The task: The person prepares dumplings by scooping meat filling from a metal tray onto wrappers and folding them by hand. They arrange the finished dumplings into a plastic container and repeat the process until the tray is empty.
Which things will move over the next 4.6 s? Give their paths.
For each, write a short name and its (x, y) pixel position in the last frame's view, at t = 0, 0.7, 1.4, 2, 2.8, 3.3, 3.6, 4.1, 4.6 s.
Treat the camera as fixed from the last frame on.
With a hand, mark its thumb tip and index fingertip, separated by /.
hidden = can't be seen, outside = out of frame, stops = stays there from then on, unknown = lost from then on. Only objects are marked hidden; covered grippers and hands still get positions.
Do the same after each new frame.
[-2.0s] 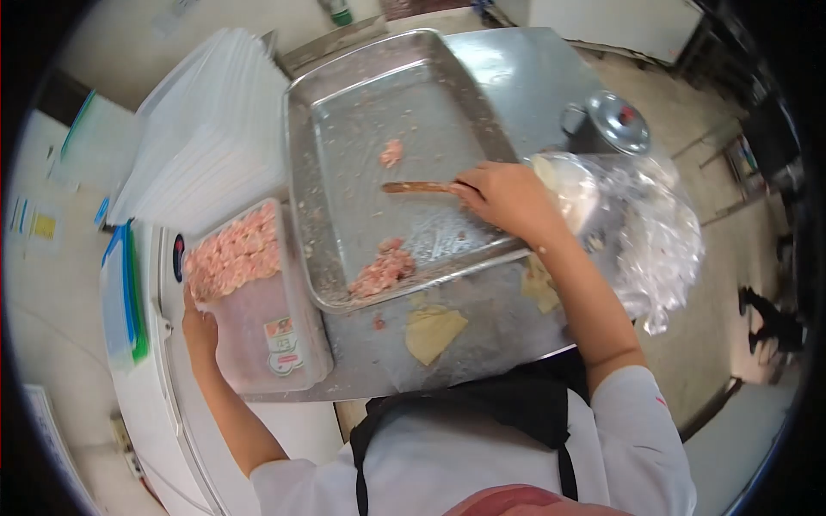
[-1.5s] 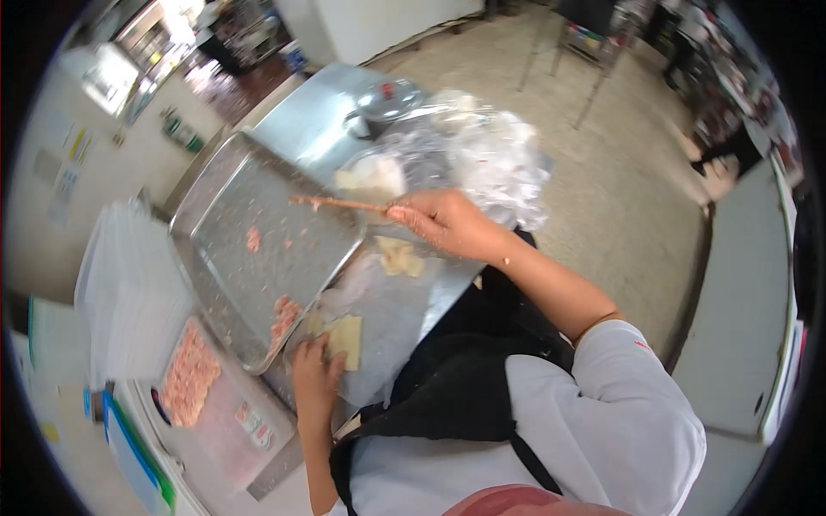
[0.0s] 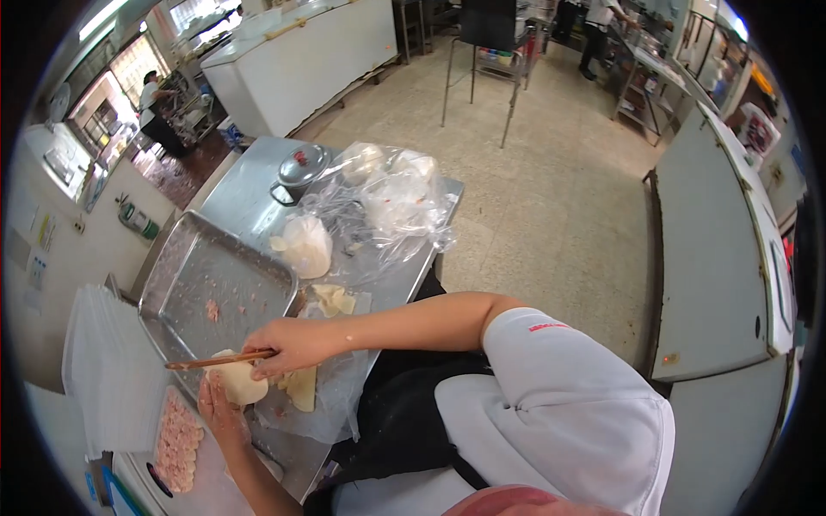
wooden spreader stick: (225, 360) (229, 344) (268, 303) (248, 353) (271, 434) (192, 323) (199, 332) (253, 355) (228, 304)
round dumpling wrapper: (236, 378) (267, 379) (225, 357) (219, 369) (177, 412) (164, 365) (172, 372) (173, 368) (187, 369)
round dumpling wrapper: hidden hidden hidden (270, 370) (304, 382) stops
left hand: (215, 375)/(215, 364) (245, 370)/(241, 356) (194, 362)/(200, 347) (191, 384)/(198, 369) (157, 427)/(160, 417) (137, 383)/(144, 372) (145, 388)/(151, 375) (153, 381)/(152, 372) (166, 379)/(166, 370)
right hand: (257, 378)/(252, 362) (260, 378)/(257, 372) (309, 348)/(308, 334) (270, 385)/(273, 377) (273, 415)/(267, 410) (215, 357)/(214, 355) (225, 343)/(224, 339) (263, 336)/(259, 337) (243, 297)/(247, 292)

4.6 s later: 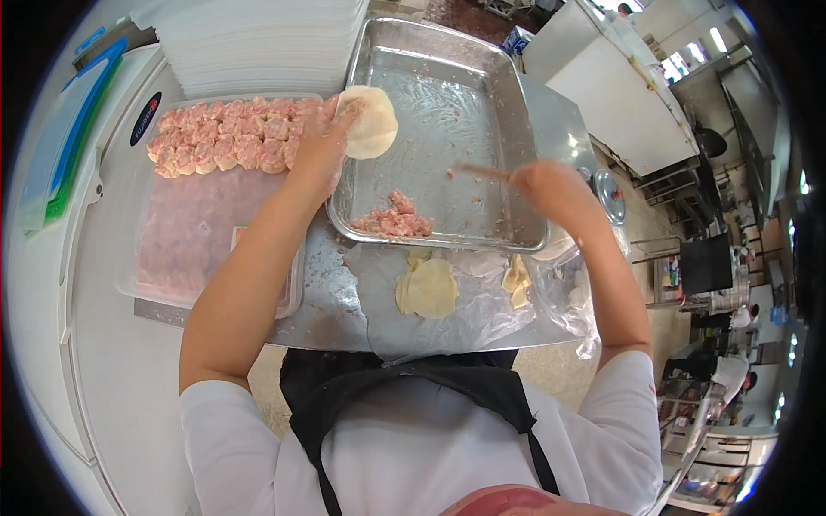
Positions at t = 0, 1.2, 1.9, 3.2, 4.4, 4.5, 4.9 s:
wooden spreader stick: (493, 173) (429, 208) (439, 135) (427, 182) (456, 191) (437, 201) (464, 168)
round dumpling wrapper: (366, 123) (367, 123) (395, 131) (396, 170) (381, 124) (381, 127) (392, 144)
left hand: (359, 104)/(365, 96) (361, 110)/(361, 99) (369, 95)/(397, 94) (419, 202)/(423, 172) (414, 147)/(387, 116) (411, 145)/(385, 116) (414, 160)/(403, 131)
right hand: (516, 197)/(519, 198) (452, 208)/(455, 217) (446, 151)/(432, 164) (475, 202)/(469, 184) (495, 191)/(505, 190) (470, 200)/(482, 198) (501, 183)/(495, 184)

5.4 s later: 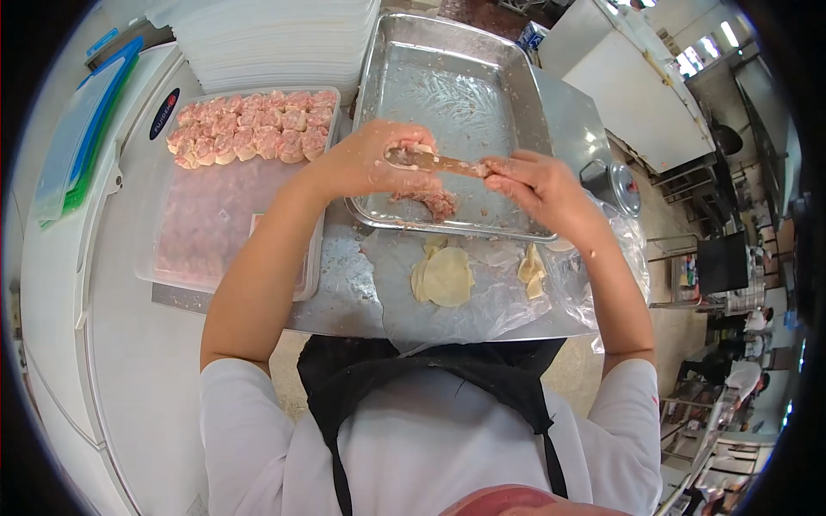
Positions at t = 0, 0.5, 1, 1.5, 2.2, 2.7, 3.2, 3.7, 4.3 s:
wooden spreader stick: (444, 164) (478, 138) (478, 158) (471, 171) (469, 174) (463, 181) (463, 181) (462, 181) (472, 215)
round dumpling wrapper: (412, 152) (410, 136) (379, 103) (150, 163) (174, 161) (171, 158) (168, 152) (176, 155) (176, 155)
left hand: (436, 187)/(422, 163) (445, 169)/(436, 131) (389, 107)/(384, 94) (170, 157)/(140, 131) (176, 167)/(161, 126) (171, 162)/(154, 123) (165, 161)/(167, 142) (254, 164)/(256, 150) (462, 280)/(463, 268)
right hand: (499, 183)/(492, 162) (526, 169)/(519, 149) (507, 180)/(503, 172) (502, 187)/(499, 180) (498, 189)/(495, 183) (493, 193)/(492, 186) (493, 194)/(491, 188) (494, 191)/(493, 191) (505, 216)/(515, 220)

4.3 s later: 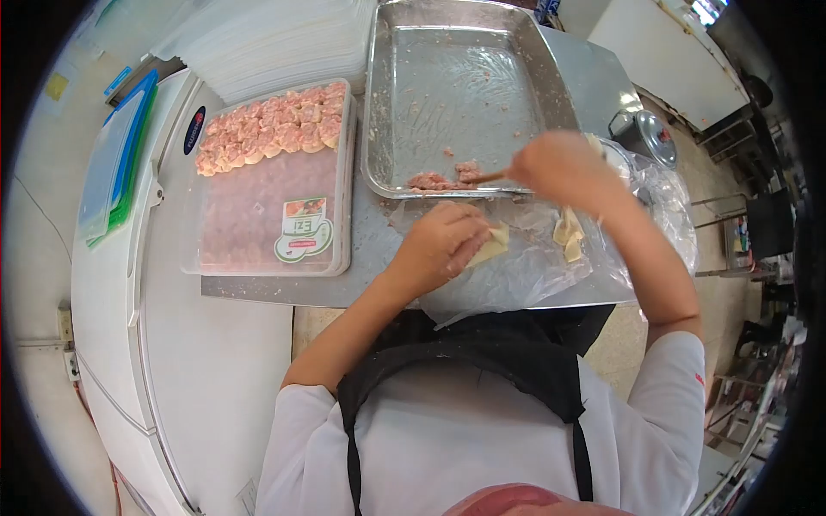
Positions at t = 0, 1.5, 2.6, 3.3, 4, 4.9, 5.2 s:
wooden spreader stick: (490, 177) (527, 142) (515, 147) (520, 148) (510, 139) (466, 174) (468, 173)
round dumpling wrapper: (488, 241) (416, 150) (418, 142) (423, 139) (427, 145) (341, 183) (324, 185)
left hand: (486, 243)/(485, 231) (427, 134)/(423, 137) (438, 132)/(419, 141) (446, 125)/(429, 146) (427, 128)/(431, 133) (327, 166)/(337, 160) (319, 160)/(328, 155)
right hand: (523, 174)/(536, 177) (550, 155)/(550, 153) (543, 158)/(541, 155) (545, 158)/(544, 157) (534, 150)/(536, 146) (500, 177)/(503, 178) (490, 186)/(499, 186)

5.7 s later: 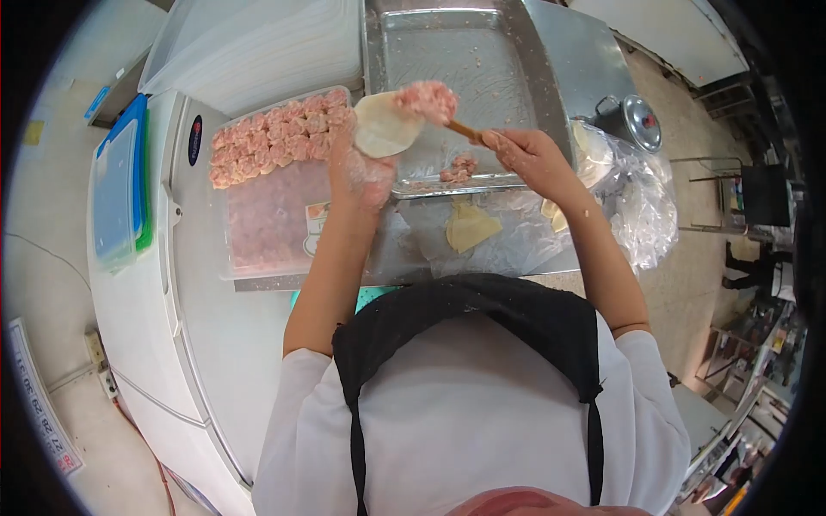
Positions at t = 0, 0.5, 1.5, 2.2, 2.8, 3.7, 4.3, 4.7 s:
wooden spreader stick: (465, 130) (522, 119) (522, 146) (447, 181) (478, 143) (539, 143) (539, 118) (542, 139)
round dumpling wrapper: (386, 124) (445, 115) (386, 180) (332, 192) (383, 133) (499, 135) (474, 116) (473, 134)
left hand: (342, 108)/(371, 97) (414, 88)/(439, 75) (374, 166)/(367, 154) (308, 190)/(311, 172) (321, 120)/(354, 107) (547, 165)/(539, 131) (512, 144)/(486, 125) (512, 165)/(489, 136)
right hand: (483, 145)/(477, 143) (555, 140)/(545, 122) (547, 145)/(546, 146) (470, 182)/(475, 180) (525, 174)/(518, 154) (584, 162)/(561, 144) (569, 126)/(564, 120) (587, 160)/(569, 137)

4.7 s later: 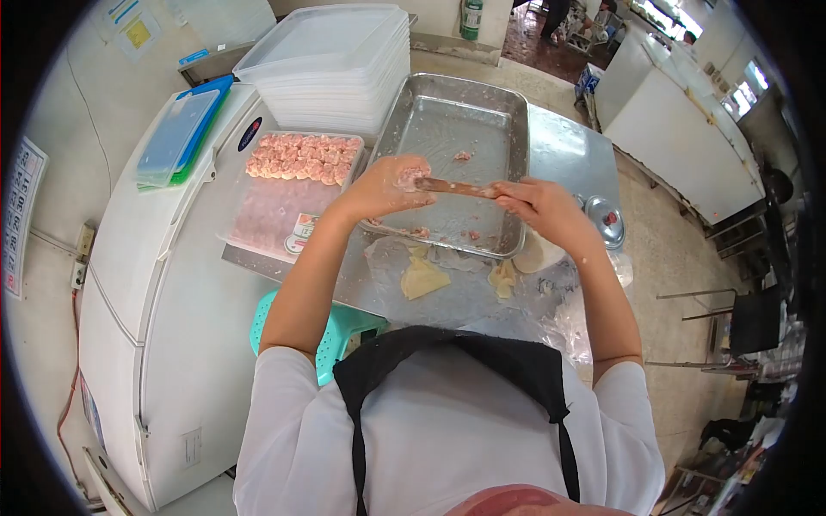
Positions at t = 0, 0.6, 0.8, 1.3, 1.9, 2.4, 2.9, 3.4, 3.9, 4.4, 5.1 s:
wooden spreader stick: (461, 188) (343, 185) (380, 187) (400, 186) (453, 201) (446, 230) (439, 216) (479, 177) (469, 241) (471, 217) (395, 223)
round dumpling wrapper: (412, 175) (301, 179) (257, 195) (321, 195) (336, 188) stops
round dumpling wrapper: (422, 277) (422, 277) (422, 277) (422, 277) (422, 277) (422, 277) (422, 277) (434, 275) (425, 272) (419, 272) (396, 265)
left hand: (432, 202)/(423, 180) (312, 197)/(306, 160) (261, 211)/(256, 186) (318, 201)/(313, 171) (328, 193)/(331, 167) (326, 197)/(328, 165) (331, 196)/(340, 172) (421, 279)/(428, 265) (414, 272)/(419, 263) (409, 267)/(416, 258) (370, 244)/(379, 246)
right hand: (494, 208)/(488, 194) (371, 204)/(375, 194) (397, 209)/(401, 198) (411, 221)/(417, 213) (477, 224)/(478, 218) (467, 239)/(458, 236) (457, 217)/(451, 219) (496, 200)/(487, 194) (499, 246)/(503, 249) (491, 225)/(493, 226) (413, 237)/(418, 238)

